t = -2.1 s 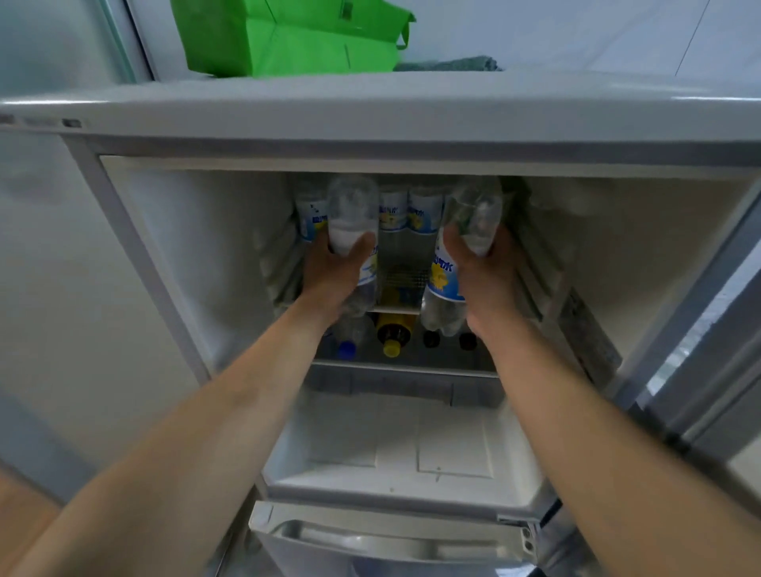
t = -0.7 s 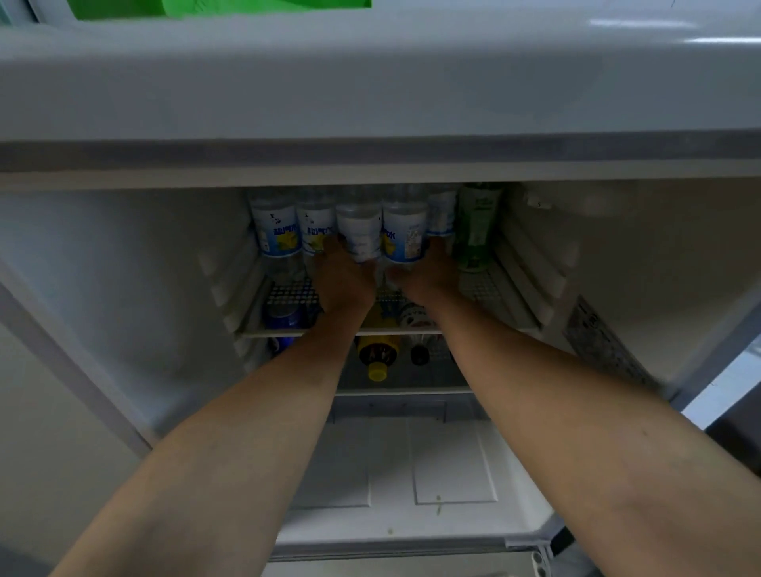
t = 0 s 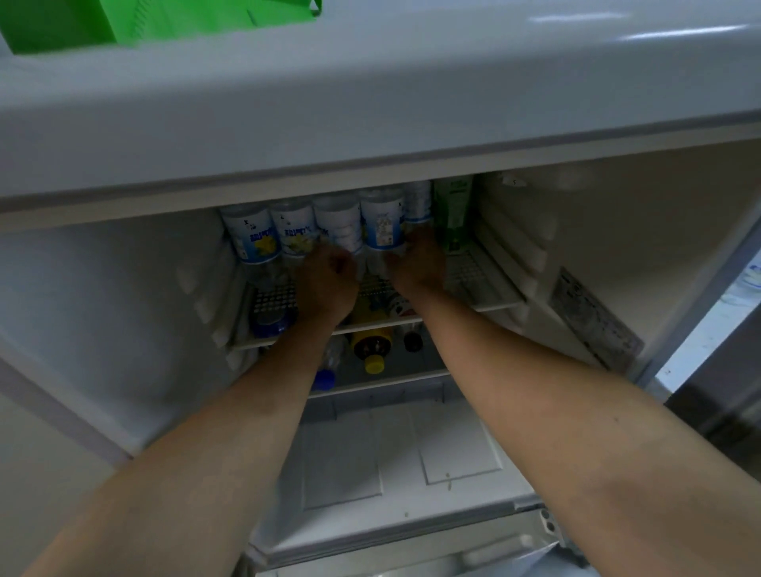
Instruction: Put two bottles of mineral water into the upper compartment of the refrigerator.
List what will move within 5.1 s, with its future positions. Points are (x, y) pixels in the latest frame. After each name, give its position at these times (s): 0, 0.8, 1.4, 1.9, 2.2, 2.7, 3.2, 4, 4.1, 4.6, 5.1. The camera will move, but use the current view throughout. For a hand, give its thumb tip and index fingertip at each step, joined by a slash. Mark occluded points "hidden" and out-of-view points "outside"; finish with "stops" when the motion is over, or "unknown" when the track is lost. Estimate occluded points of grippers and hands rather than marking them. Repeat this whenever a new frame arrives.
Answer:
left hand: (342, 257)/(343, 259) (395, 316)/(420, 326) outside outside outside outside outside outside outside outside outside
right hand: (387, 251)/(405, 234) (469, 329)/(484, 379) outside unknown

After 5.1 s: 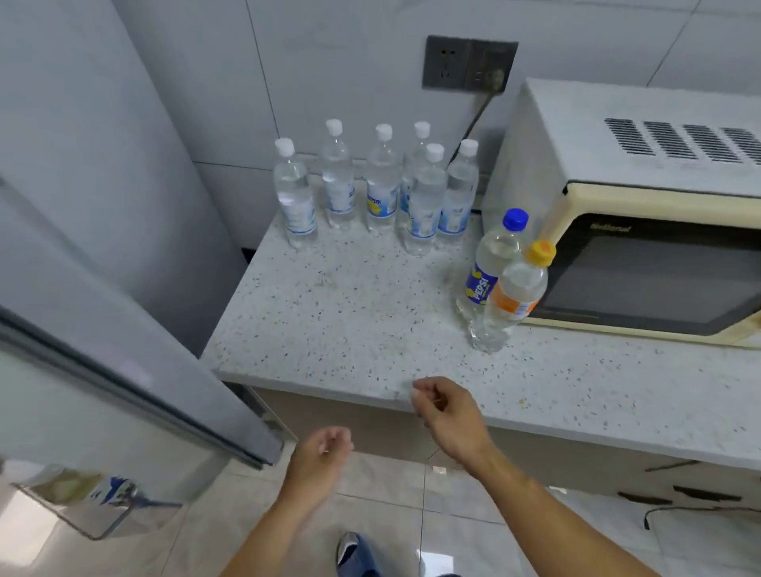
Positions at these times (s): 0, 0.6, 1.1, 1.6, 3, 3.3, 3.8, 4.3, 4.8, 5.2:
clear water bottle with white cap: (295, 200) (295, 200) (298, 217) (317, 262) (318, 332) (327, 420) outside outside outside outside
clear water bottle with white cap: (382, 184) (382, 184) (376, 209) (379, 254) (405, 314) (409, 387) (346, 535) outside outside outside
left hand: (347, 434)/(350, 437) (318, 199)/(295, 191) (305, 158)/(292, 141) (329, 237)/(330, 223) (363, 349)/(332, 325) (363, 433)/(341, 410) outside outside outside outside
right hand: (412, 393)/(412, 392) (370, 152)/(379, 133) (371, 147)/(379, 134) (372, 227)/(373, 216) (398, 336)/(416, 304) (414, 400)/(418, 370) outside outside outside outside

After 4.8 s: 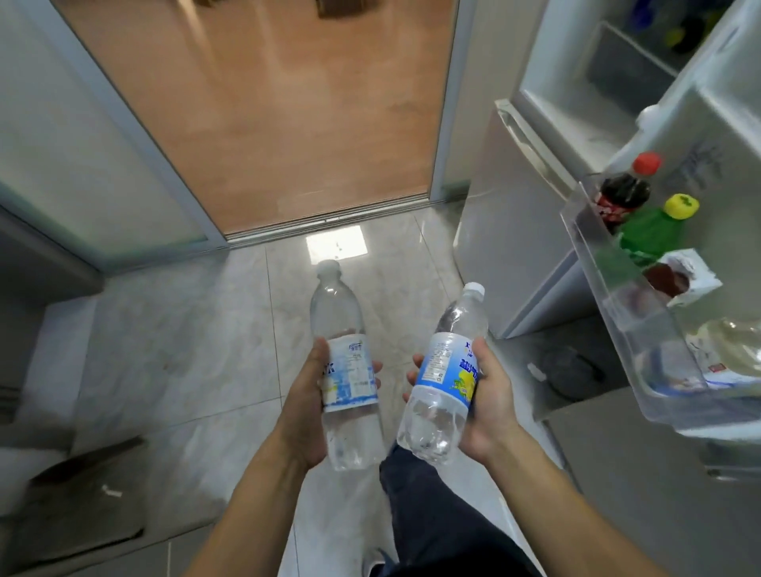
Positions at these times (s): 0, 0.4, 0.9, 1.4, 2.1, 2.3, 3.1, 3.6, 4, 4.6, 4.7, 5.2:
clear water bottle with white cap: (345, 371) (371, 216) (418, 123) (467, 26) outside outside outside outside outside stops
clear water bottle with white cap: (445, 375) (457, 216) (477, 138) (501, 58) outside outside outside outside outside outside outside outside
left hand: (326, 344)/(361, 351) (361, 199)/(382, 226) (417, 113)/(429, 138) (480, 14)/(485, 52) outside outside outside outside outside outside outside outside
right hand: (470, 339)/(425, 355) (469, 196)/(438, 215) (486, 123)/(467, 149) (509, 40)/(505, 83) outside outside outside outside outside outside outside outside

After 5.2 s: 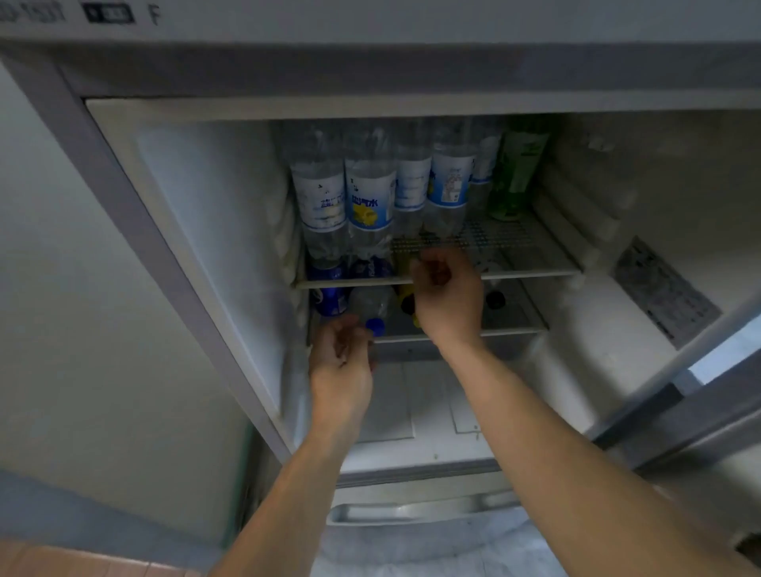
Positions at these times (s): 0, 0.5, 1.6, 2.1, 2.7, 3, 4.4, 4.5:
left hand: (357, 334)/(358, 320) (474, 467)/(482, 464) outside outside outside outside outside outside
right hand: (416, 262)/(418, 260) (554, 499)/(552, 499) outside unknown

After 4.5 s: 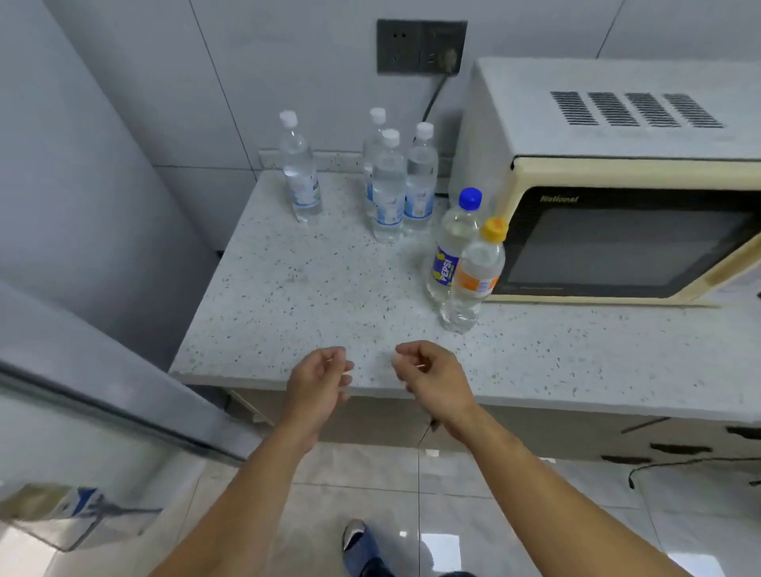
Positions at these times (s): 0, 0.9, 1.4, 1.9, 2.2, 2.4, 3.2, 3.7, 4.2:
clear water bottle with white cap: (388, 187) (393, 178) (379, 196) (319, 272) (315, 278) (315, 280) (332, 382) outside outside
clear water bottle with white cap: (420, 181) (421, 181) (420, 191) (369, 252) (357, 260) (363, 261) (407, 340) (372, 503) outside
left hand: (338, 351)/(345, 352) (394, 145)/(385, 119) (372, 187)/(364, 172) (318, 238)/(305, 224) (331, 256)/(308, 245) (345, 290)/(306, 268) (354, 392)/(330, 373) outside outside
right hand: (393, 357)/(394, 353) (415, 127)/(405, 107) (419, 157)/(416, 156) (366, 207)/(357, 207) (338, 241)/(351, 214) (343, 277)/(367, 241) (408, 365)/(402, 336) (378, 504)/(345, 528) outside

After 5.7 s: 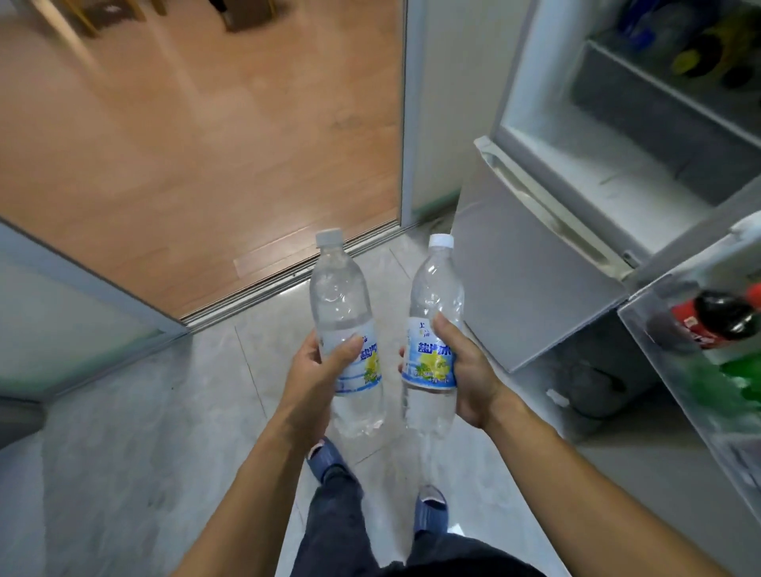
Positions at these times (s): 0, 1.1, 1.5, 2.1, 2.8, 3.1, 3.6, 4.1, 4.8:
clear water bottle with white cap: (346, 337) (537, 63) outside outside outside stops
clear water bottle with white cap: (433, 337) (611, 103) outside outside outside outside outside outside outside
left hand: (364, 341)/(359, 328) (547, 53)/(545, 85) outside outside outside outside outside outside (679, 118)/(675, 122)
right hand: (427, 322)/(402, 340) (633, 91)/(600, 114) outside outside outside outside outside outside (664, 177)/(674, 177)

